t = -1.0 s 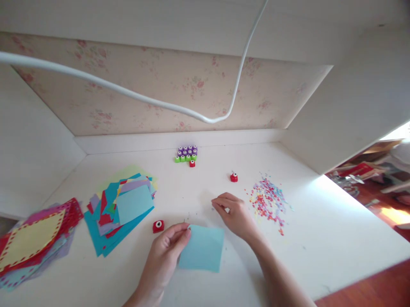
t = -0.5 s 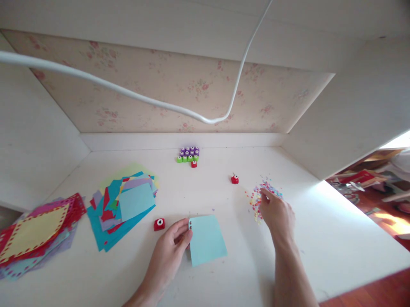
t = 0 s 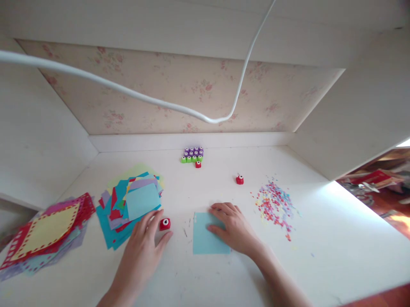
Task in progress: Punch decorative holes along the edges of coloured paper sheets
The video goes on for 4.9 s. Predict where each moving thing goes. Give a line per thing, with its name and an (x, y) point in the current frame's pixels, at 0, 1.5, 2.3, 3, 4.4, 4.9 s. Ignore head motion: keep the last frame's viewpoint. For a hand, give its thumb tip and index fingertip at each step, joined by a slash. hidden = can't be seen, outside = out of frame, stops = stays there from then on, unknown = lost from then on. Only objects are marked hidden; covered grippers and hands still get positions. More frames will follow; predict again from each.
red craft punch: (165, 224) (231, 180) hidden hidden (234, 181) (232, 180)
left hand: (169, 229)/(164, 212) (233, 183)/(229, 180) (243, 181)/(239, 175) (245, 179)/(240, 173) (235, 179)/(245, 182) (195, 163)/(202, 162)
right hand: (210, 227)/(207, 212) (245, 191)/(238, 179) (254, 185)/(253, 179) (252, 184)/(251, 181) (260, 182)/(257, 181) (225, 212)/(220, 203)

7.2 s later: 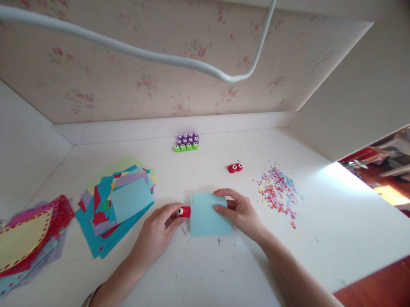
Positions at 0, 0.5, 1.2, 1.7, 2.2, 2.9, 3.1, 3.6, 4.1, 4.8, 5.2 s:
light blue paper sheet: (211, 214) (210, 215) (206, 220) (204, 221) stops
red craft punch: (184, 211) (184, 212) (187, 217) (187, 216) (187, 216) (187, 217) (187, 217) (188, 215) (190, 219) (185, 223) (180, 220)
left hand: (183, 218)/(183, 208) (183, 218)/(183, 207) (185, 223)/(185, 210) (185, 223)/(187, 211) (185, 222)/(186, 212) (184, 223)/(186, 212) (184, 223)/(186, 212) (185, 217)/(185, 208) (192, 213)/(189, 219) (187, 218)/(187, 221) (181, 225)/(185, 217)
right hand: (216, 206)/(216, 197) (214, 207)/(215, 198) (210, 220)/(206, 205) (207, 225)/(201, 209) (206, 224)/(201, 210) (206, 224)/(201, 210) (206, 224)/(201, 210) (206, 225)/(201, 211) (207, 228)/(202, 213) stops

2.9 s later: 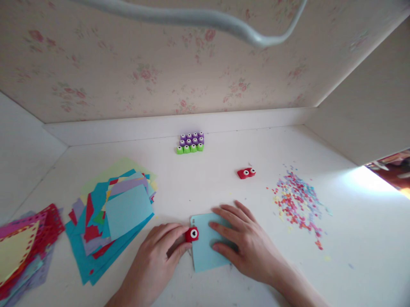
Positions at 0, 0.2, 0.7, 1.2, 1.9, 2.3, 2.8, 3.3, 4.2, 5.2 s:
light blue paper sheet: (212, 241) (212, 241) (212, 242) (214, 244) (212, 246) (214, 244) (218, 256) (213, 251) (212, 245) (210, 235)
red craft punch: (192, 235) (192, 235) (193, 234) (195, 237) (189, 242) (183, 238) (195, 254) (232, 235) hidden (258, 171)
left hand: (189, 244)/(191, 229) (189, 243)/(191, 229) (189, 239)/(190, 225) (198, 231)/(195, 238) (192, 242)/(192, 241) (185, 248)/(190, 236) (191, 266)/(196, 246) (197, 269)/(200, 251) (190, 267)/(205, 264) (195, 256)/(204, 257)
right hand: (216, 246)/(209, 227) (216, 246)/(208, 227) (216, 248)/(209, 228) (217, 252)/(210, 231) (216, 256)/(210, 234) (216, 255)/(210, 233) (216, 267)/(209, 234) (241, 247)/(235, 230) (249, 164)/(244, 161) (213, 227)/(211, 208)

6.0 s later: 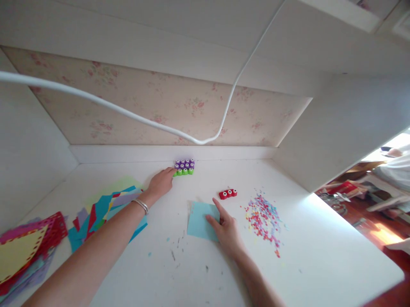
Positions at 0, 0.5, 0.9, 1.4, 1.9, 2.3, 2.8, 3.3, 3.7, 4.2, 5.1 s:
light blue paper sheet: (204, 221) (201, 228) (195, 233) (193, 235) (191, 237) stops
green craft punch: (175, 173) (170, 220) (172, 231) (175, 234) (176, 235) (176, 235) (177, 232) (178, 237) (176, 236) (161, 242) (237, 184)
left hand: (179, 178)/(178, 172) (167, 223)/(171, 217) (169, 235)/(172, 224) (174, 240)/(177, 229) (171, 243)/(176, 230) (171, 241)/(175, 230) (175, 230)/(179, 227) (178, 231)/(179, 232) (178, 230)/(179, 233) (163, 248)/(163, 234) (179, 259)/(183, 246)
right hand: (209, 216)/(213, 200) (205, 223)/(202, 217) (198, 228)/(196, 221) (196, 231)/(192, 223) (195, 242)/(190, 225) (196, 243)/(188, 227) (196, 242)/(189, 228) (195, 242)/(189, 228) (194, 244)/(190, 230) (193, 237)/(187, 228) (240, 183)/(237, 181)

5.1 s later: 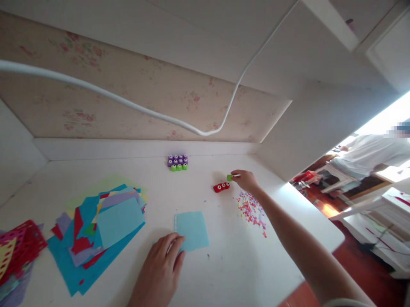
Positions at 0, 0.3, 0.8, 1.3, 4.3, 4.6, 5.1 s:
light blue paper sheet: (192, 231) (192, 231) (192, 231) (192, 231) (192, 231) (194, 226) (190, 222)
green craft punch: (173, 168) (173, 168) (173, 168) (173, 168) (163, 202) (168, 235) (166, 235)
left hand: (183, 252)/(185, 240) (181, 251)/(186, 240) (181, 251)/(186, 241) (181, 250)/(185, 241) (162, 205)/(167, 199) (168, 239)/(170, 230) (164, 240)/(167, 230)
right hand: (233, 176)/(230, 174) (232, 178)/(227, 177) (231, 176)/(229, 176) (231, 178)/(225, 175) (229, 222)/(221, 220) (199, 228)/(199, 211) (193, 222)/(195, 204)

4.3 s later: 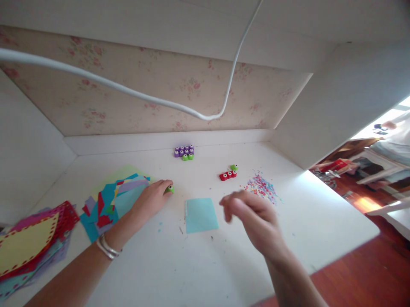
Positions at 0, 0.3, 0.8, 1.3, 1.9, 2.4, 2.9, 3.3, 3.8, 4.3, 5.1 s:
light blue paper sheet: (201, 215) (201, 212) (195, 207) (195, 209) (189, 215) (190, 214) (190, 215) (190, 215) (190, 213) (190, 216) (189, 210)
green craft punch: (170, 189) (173, 217) (171, 217) (171, 216) (173, 218) (176, 213) (175, 211) (174, 209) (178, 212) (165, 223) (186, 223)
left hand: (168, 191)/(173, 186) (172, 220)/(175, 212) (170, 221)/(172, 212) (170, 221)/(172, 212) (175, 225)/(175, 214) (172, 225)/(176, 216) (171, 225)/(175, 216) (174, 218)/(176, 210) (176, 213)/(176, 221) (163, 223)/(167, 223) (179, 229)/(178, 213)
right hand: (224, 204)/(218, 202) (203, 213)/(203, 198) (195, 206)/(199, 191) (195, 209)/(198, 194) (195, 219)/(192, 199) (198, 220)/(193, 210) (199, 223)/(192, 210) (198, 222)/(192, 210) (197, 222)/(192, 210) (198, 224)/(193, 211) (194, 228)/(192, 225)

